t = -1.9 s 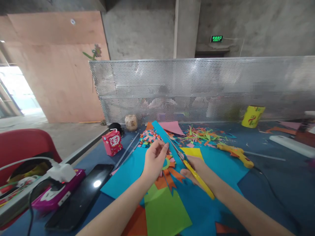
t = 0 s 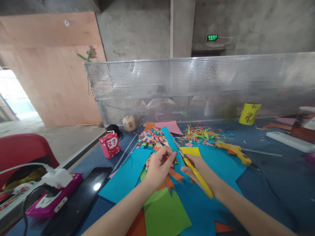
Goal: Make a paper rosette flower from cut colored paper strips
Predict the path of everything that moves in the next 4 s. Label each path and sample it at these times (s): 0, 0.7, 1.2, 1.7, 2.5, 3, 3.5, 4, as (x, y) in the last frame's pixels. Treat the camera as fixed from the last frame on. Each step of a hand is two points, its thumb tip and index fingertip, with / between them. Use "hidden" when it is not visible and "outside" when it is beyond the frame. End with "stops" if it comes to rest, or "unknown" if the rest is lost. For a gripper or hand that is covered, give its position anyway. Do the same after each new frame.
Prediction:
yellow-handled scissors: (187, 161) (188, 160) (189, 159) (192, 151) (186, 157) (191, 151) (193, 152) (201, 150)
narrow blue paper strip: (175, 150) (178, 152) (180, 153) (172, 148) (149, 141) (148, 139) (152, 141) (154, 143)
left hand: (176, 153)/(173, 160) (179, 156)/(176, 162) (180, 158)/(177, 165) (174, 151)/(171, 158) (152, 141)/(150, 142) (150, 140)/(148, 139) (151, 140)/(147, 141) (154, 141)/(150, 141)
right hand: (177, 167)/(181, 167) (178, 164)/(180, 165) (179, 162)/(186, 166) (183, 147)/(188, 159) (189, 158)/(186, 154) (191, 151)/(190, 149) (191, 152)/(190, 149) (198, 151)/(196, 148)

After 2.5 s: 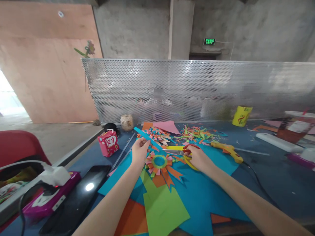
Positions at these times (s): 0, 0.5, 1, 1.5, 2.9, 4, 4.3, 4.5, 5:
yellow-handled scissors: (184, 155) (189, 150) (190, 151) (198, 149) (185, 143) (186, 153) (185, 151) (185, 148) (190, 139)
narrow blue paper strip: (149, 140) (148, 138) (152, 140) (154, 141) (157, 137) (164, 143) (163, 144) (162, 147) (173, 151)
left hand: (152, 140)/(150, 140) (150, 139)/(148, 138) (151, 139)/(147, 140) (154, 139)/(150, 140) (157, 138)/(155, 133) (164, 144)/(162, 138) (164, 144)/(161, 137) (166, 146)/(163, 138) (174, 157)/(174, 153)
right hand: (187, 156)/(184, 153) (188, 150)/(187, 148) (189, 151)/(188, 148) (195, 150)/(194, 148) (174, 143)/(180, 146) (179, 155)/(186, 156) (180, 156)/(193, 155) (177, 152)/(186, 155) (179, 143)/(182, 140)

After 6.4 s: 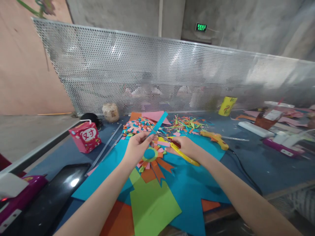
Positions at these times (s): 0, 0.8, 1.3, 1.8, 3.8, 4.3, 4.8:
yellow-handled scissors: (174, 146) (177, 142) (177, 141) (174, 143) hidden (182, 142) (182, 142)
narrow blue paper strip: (157, 127) (157, 139) hidden hidden hidden hidden hidden
rectangular blue paper sheet: (104, 171) (104, 171) (104, 171) (111, 174) (167, 143) (171, 144) (171, 145)
left hand: (156, 135)/(156, 138) (159, 140)/(159, 145) (163, 139)/(162, 130) (127, 159)/(117, 148) (152, 141)/(149, 144) (156, 142)/(153, 144) (157, 145)/(153, 141)
right hand: (165, 150)/(168, 147) (171, 147)/(182, 151) (171, 144)/(181, 147) (171, 145)/(174, 142) unknown

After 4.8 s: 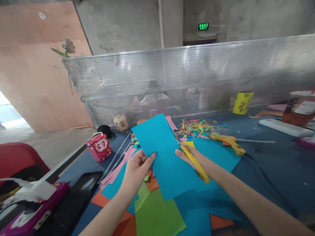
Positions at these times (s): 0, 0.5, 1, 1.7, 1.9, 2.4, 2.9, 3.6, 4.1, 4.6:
yellow-handled scissors: (184, 149) (183, 147) (183, 148) (184, 147) (184, 146) (185, 145) (193, 129) (184, 141) (182, 149) (179, 157)
rectangular blue paper sheet: (164, 155) (165, 157) (165, 157) (169, 160) (170, 161) (174, 164) (179, 139) (132, 128) (119, 134) (124, 137)
left hand: (157, 153)/(155, 149) (157, 154)/(155, 154) (158, 153)/(156, 155) (160, 156)/(157, 158) (161, 156)/(154, 162) (162, 158)/(159, 162) (172, 136)/(167, 139) (132, 132)/(126, 129) (124, 136)/(116, 140) (129, 140)/(123, 136)
right hand: (173, 150)/(177, 154) (173, 150)/(182, 154) (173, 149)/(185, 154) (173, 147)/(185, 153) unknown

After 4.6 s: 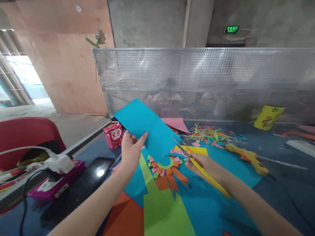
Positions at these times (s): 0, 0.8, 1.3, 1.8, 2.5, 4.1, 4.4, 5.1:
rectangular blue paper sheet: (147, 129) (151, 134) (152, 135) (151, 131) (153, 133) (160, 137) (161, 138) (164, 141)
left hand: (147, 133)/(140, 128) (148, 133)/(140, 136) (147, 134)/(141, 141) (149, 134)/(148, 131) (152, 135)/(151, 132) (159, 138)/(157, 136) (160, 139)/(158, 137) (162, 142)/(161, 139)
right hand: (182, 164)/(184, 164) (183, 162)/(194, 171) (183, 162)/(194, 173) (183, 163)/(193, 172) (184, 163)/(192, 172) (181, 160)/(191, 169) (181, 162)/(190, 169) (181, 164)/(194, 168)

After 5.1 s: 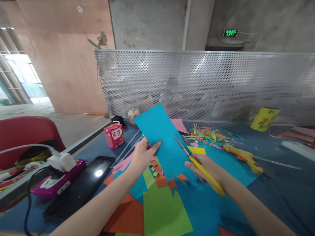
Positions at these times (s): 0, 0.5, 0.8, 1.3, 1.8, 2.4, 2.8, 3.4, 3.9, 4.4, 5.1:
yellow-handled scissors: (192, 159) (192, 158) (192, 157) (192, 157) (192, 157) (192, 156) (193, 155) (195, 154) (202, 151) (201, 147) (201, 153)
rectangular blue paper sheet: (164, 141) (166, 143) (166, 144) (168, 147) (171, 151) (174, 155) (178, 160) (181, 166) (165, 171) (135, 170) (137, 168)
curved blue paper strip: hidden hidden hidden hidden hidden hidden hidden hidden hidden (183, 141) (182, 155)
left hand: (162, 141)/(161, 138) (164, 143)/(164, 139) (164, 144)/(164, 139) (167, 146)/(167, 144) (171, 150)/(170, 145) (174, 153)/(172, 154) (175, 158)/(173, 156) (179, 164)/(175, 165) (164, 165)/(160, 164) (136, 157)/(131, 144) (176, 145)/(177, 147)
right hand: (180, 162)/(192, 167) (181, 160)/(191, 167) (181, 159)/(190, 166) (182, 160)/(192, 166) (183, 159)/(195, 166) (185, 156)/(196, 166) (186, 155)/(196, 165) (186, 153)/(195, 165) (192, 146)/(192, 159) (196, 146)/(198, 147) (192, 165)/(198, 160)

